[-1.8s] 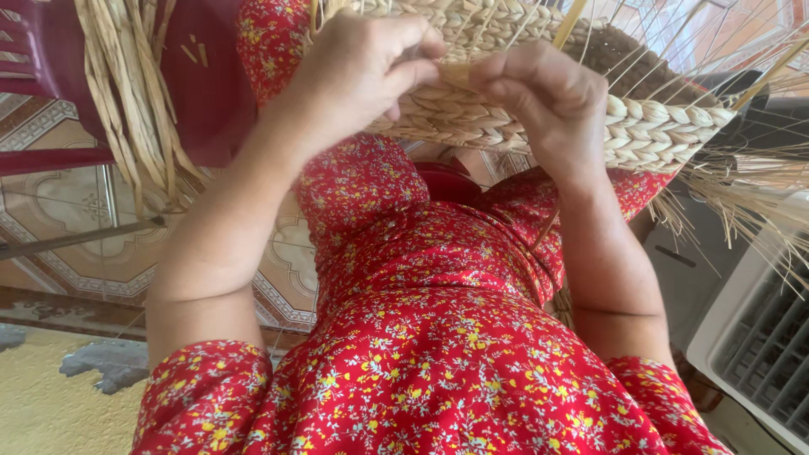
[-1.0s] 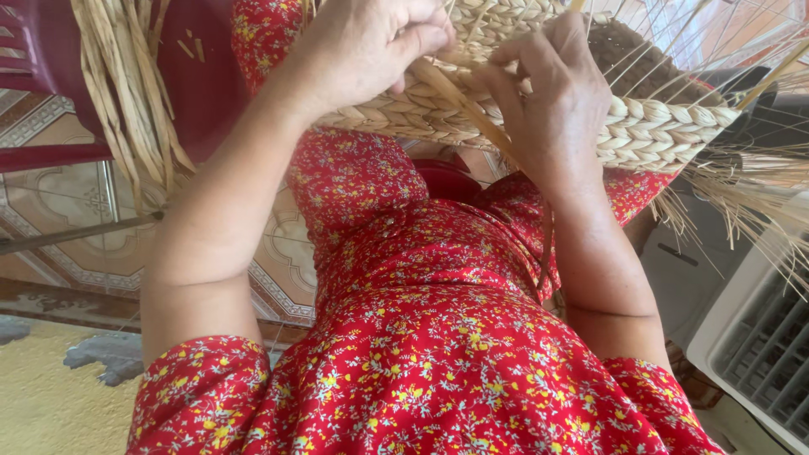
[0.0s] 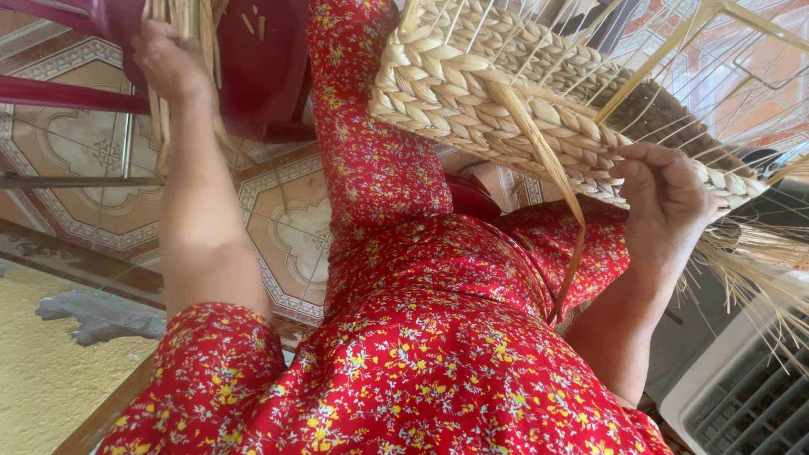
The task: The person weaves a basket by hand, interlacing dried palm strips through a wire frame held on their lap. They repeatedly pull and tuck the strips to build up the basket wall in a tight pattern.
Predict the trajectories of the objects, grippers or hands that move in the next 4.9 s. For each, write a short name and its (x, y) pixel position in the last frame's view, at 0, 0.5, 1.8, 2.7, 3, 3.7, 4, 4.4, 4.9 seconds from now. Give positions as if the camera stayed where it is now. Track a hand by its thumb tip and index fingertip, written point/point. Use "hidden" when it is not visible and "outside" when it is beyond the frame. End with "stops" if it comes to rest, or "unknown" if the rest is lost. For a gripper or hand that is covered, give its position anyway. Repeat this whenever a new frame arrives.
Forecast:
woven rectangular basket: (562, 107) (570, 106) (584, 112) (575, 106) (586, 108) (584, 111) (579, 112) (584, 116) (592, 116)
dried palm strip: (556, 171) (556, 171) (576, 188) (533, 145) (607, 105) (692, 200) (609, 142) (601, 139) (592, 139)
dried palm strip: (164, 63) (227, 71) (597, 89) (564, 124) (583, 178) (539, 217) (542, 218) (548, 224) (569, 121)
left hand: (185, 36)/(170, 30) outside (506, 58)/(505, 58) (518, 54)/(519, 34) (543, 78)/(544, 61) (545, 72)/(541, 73) (544, 70)/(547, 76) (549, 58)/(555, 64) (548, 103)/(559, 89)
right hand: (631, 159)/(626, 157) (624, 152)/(612, 140) (600, 146)/(622, 141) (522, 123)/(549, 110) (609, 118)/(614, 116) (594, 114)/(618, 85) (610, 130)/(636, 118) (594, 143)/(612, 141) (561, 124)/(573, 108)

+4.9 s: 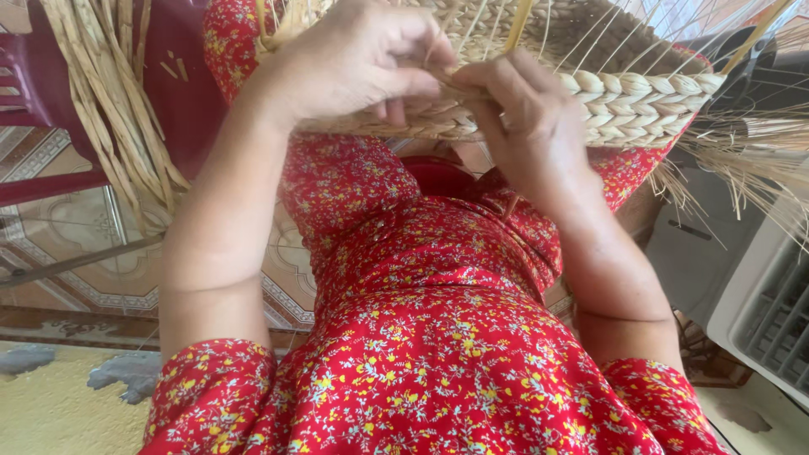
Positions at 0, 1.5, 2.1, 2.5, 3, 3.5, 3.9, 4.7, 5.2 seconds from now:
dried palm strip: (487, 99) (485, 144) (491, 140) (537, 135) (499, 22) (547, 88) (604, 89) (659, 113) (532, 119)
dried palm strip: (461, 86) (517, 107) (549, 180) (556, 218) (527, 154) (531, 182) (534, 189) (644, 40) (636, 29)
left hand: (434, 75)/(441, 56) (461, 59)/(463, 50) (445, 27)/(438, 20) (471, 50)/(468, 50) (456, 44)/(454, 42) (482, 54)/(482, 56) (469, 42)/(462, 35) (500, 65)/(486, 65) (516, 90)/(487, 89)
right hand: (455, 92)/(458, 73) (504, 97)/(505, 89) (501, 75)/(505, 68) (517, 85)/(519, 84) (513, 31)/(514, 22) (543, 96)/(569, 87) (508, 139)/(546, 116) (672, 123)/(730, 79) (554, 64)/(550, 33)

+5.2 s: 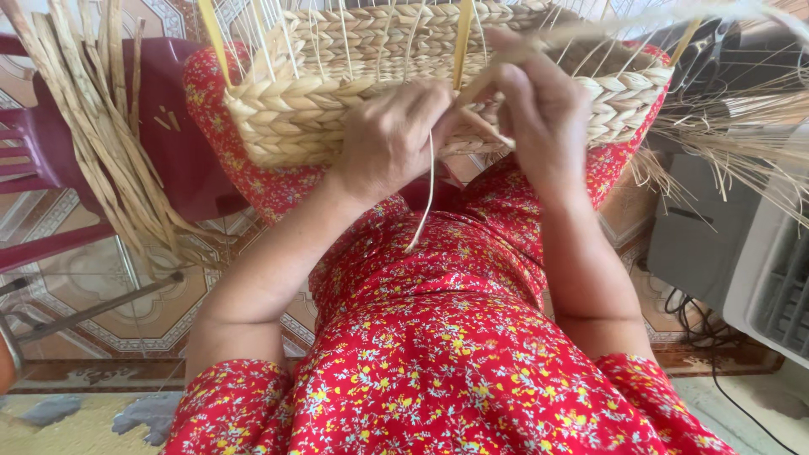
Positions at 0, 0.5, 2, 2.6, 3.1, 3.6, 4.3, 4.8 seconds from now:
woven rectangular basket: (445, 82) (447, 82) (431, 85) (432, 90) (428, 90) (431, 88) (440, 89) (431, 88)
dried palm strip: (487, 126) (501, 139) (537, 188) (459, 47) (536, 100) (574, 96) (573, 164) (546, 131)
dried palm strip: (569, 32) (495, 20) (621, 120) (613, 161) (535, 166) (532, 105) (552, 56) (607, 122)
left hand: (467, 102)/(442, 104) (451, 56)/(453, 56) (429, 102)/(455, 81) (449, 75)/(450, 78) (477, 55)/(476, 67) (487, 83)/(479, 75) (492, 68)/(489, 65) (485, 47)/(492, 53)
right hand: (501, 73)/(491, 45) (489, 42)/(485, 26) (525, 183)/(525, 145) (487, 66)/(487, 65) (536, 102)/(551, 93) (552, 110)/(541, 100) (534, 94)/(533, 90) (563, 107)/(571, 105)

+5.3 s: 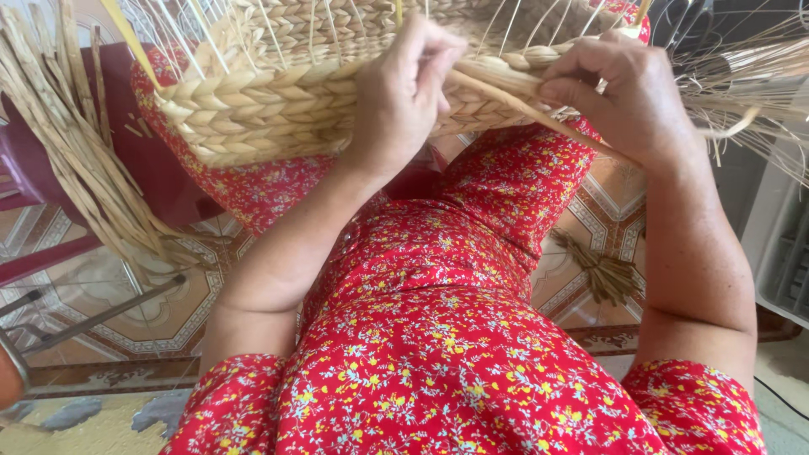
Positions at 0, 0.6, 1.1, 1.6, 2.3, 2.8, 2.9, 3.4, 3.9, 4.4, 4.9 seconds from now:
dried palm strip: (531, 111) (504, 17) (483, 9) (509, 26) (566, 44) (556, 75) (555, 78) (552, 93) (536, 91) (552, 28) (578, 17)
dried palm strip: (607, 96) (657, 82) (605, 103) (502, 108) (513, 110) (532, 21) (640, 88) (604, 53) (594, 59) (647, 80) (565, 88)
left hand: (461, 42)/(456, 43) (477, 43)/(468, 43) (475, 23)/(473, 18) (466, 34)/(471, 27) (465, 61)/(463, 50) (483, 40)/(482, 34) (478, 40)/(481, 30) (516, 41)/(516, 30) (480, 25)/outside (515, 44)/(510, 38) (516, 17)/(516, 21)
right hand: (543, 83)/(551, 77) (535, 56)/(515, 34) (522, 47)/(521, 41) (511, 67)/(513, 42) (524, 114)/(538, 106) (527, 30)/(515, 33) (523, 1)/(517, 11) (581, 66)/(602, 42) (569, 99)/(563, 68) (563, 34)/(546, 29) (599, 29)/(611, 36)

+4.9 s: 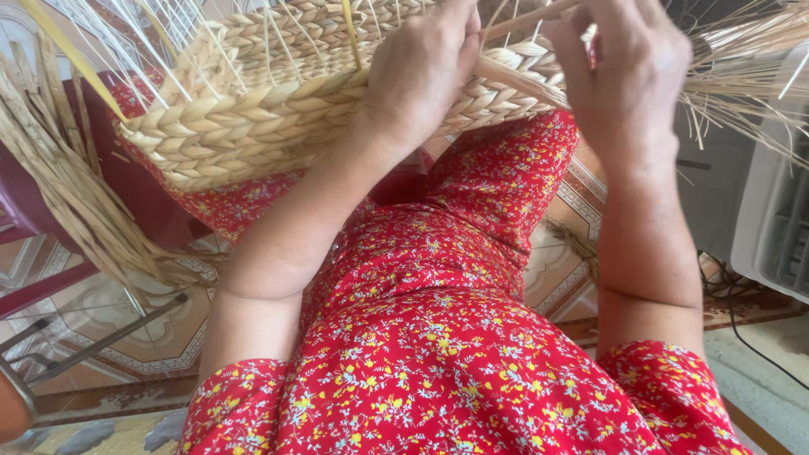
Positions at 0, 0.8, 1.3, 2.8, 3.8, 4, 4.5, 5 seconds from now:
woven rectangular basket: (354, 91) (340, 91) (340, 91) (340, 91) (333, 106) stops
dried palm strip: (531, 18) (515, 38) (515, 38) (515, 38) (515, 38) (515, 38) (515, 38) hidden
dried palm strip: (531, 86) (523, 99) (523, 99) (523, 99) (495, 116) (499, 129) (473, 110) (486, 40)
dried palm strip: hidden hidden (78, 222) (601, 152) (598, 106) (595, 109) (519, 70) (486, 84)
left hand: (475, 20)/(475, 24) (232, 88)/(237, 66) (47, 204)/(40, 196) (418, 142)/(422, 124) (436, 88)/(425, 86) (436, 95)/(427, 94) (443, 53)/(441, 43) (460, 61)/(454, 47)
right hand: (555, 27)/(567, 32) (662, 39)/(660, 26) (690, 60)/(669, 57) (744, 152)/(737, 135) (476, 70)/(475, 56) (459, 77)/(453, 51) (485, 128)/(502, 115) (508, 72)/(497, 68)

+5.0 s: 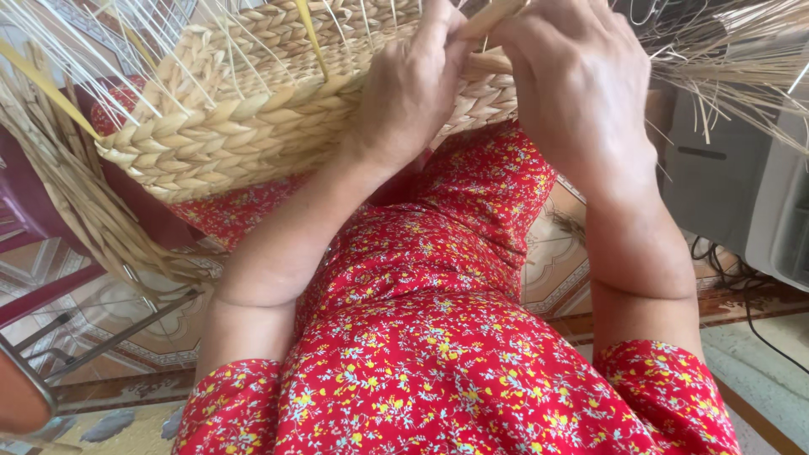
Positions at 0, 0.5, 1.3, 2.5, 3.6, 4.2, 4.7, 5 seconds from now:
dried palm strip: (499, 15) (524, 31) (560, 23) (524, 8) (575, 50) hidden hidden hidden
dried palm strip: (499, 63) (535, 111) (523, 131) (544, 93) (552, 81) (562, 24) (581, 33) (592, 33)
left hand: (471, 40)/(465, 24) (475, 34)/(474, 32) (476, 42)/outside (495, 30)/(503, 0) (526, 60)/outside (516, 31)/(519, 24) (550, 30)/(549, 20) (541, 5)/outside
right hand: (523, 49)/(510, 46) (505, 49)/(517, 28) (523, 104)/(554, 54) (639, 19)/(618, 25) (567, 90)/(573, 82) (572, 4)/(562, 8) unknown

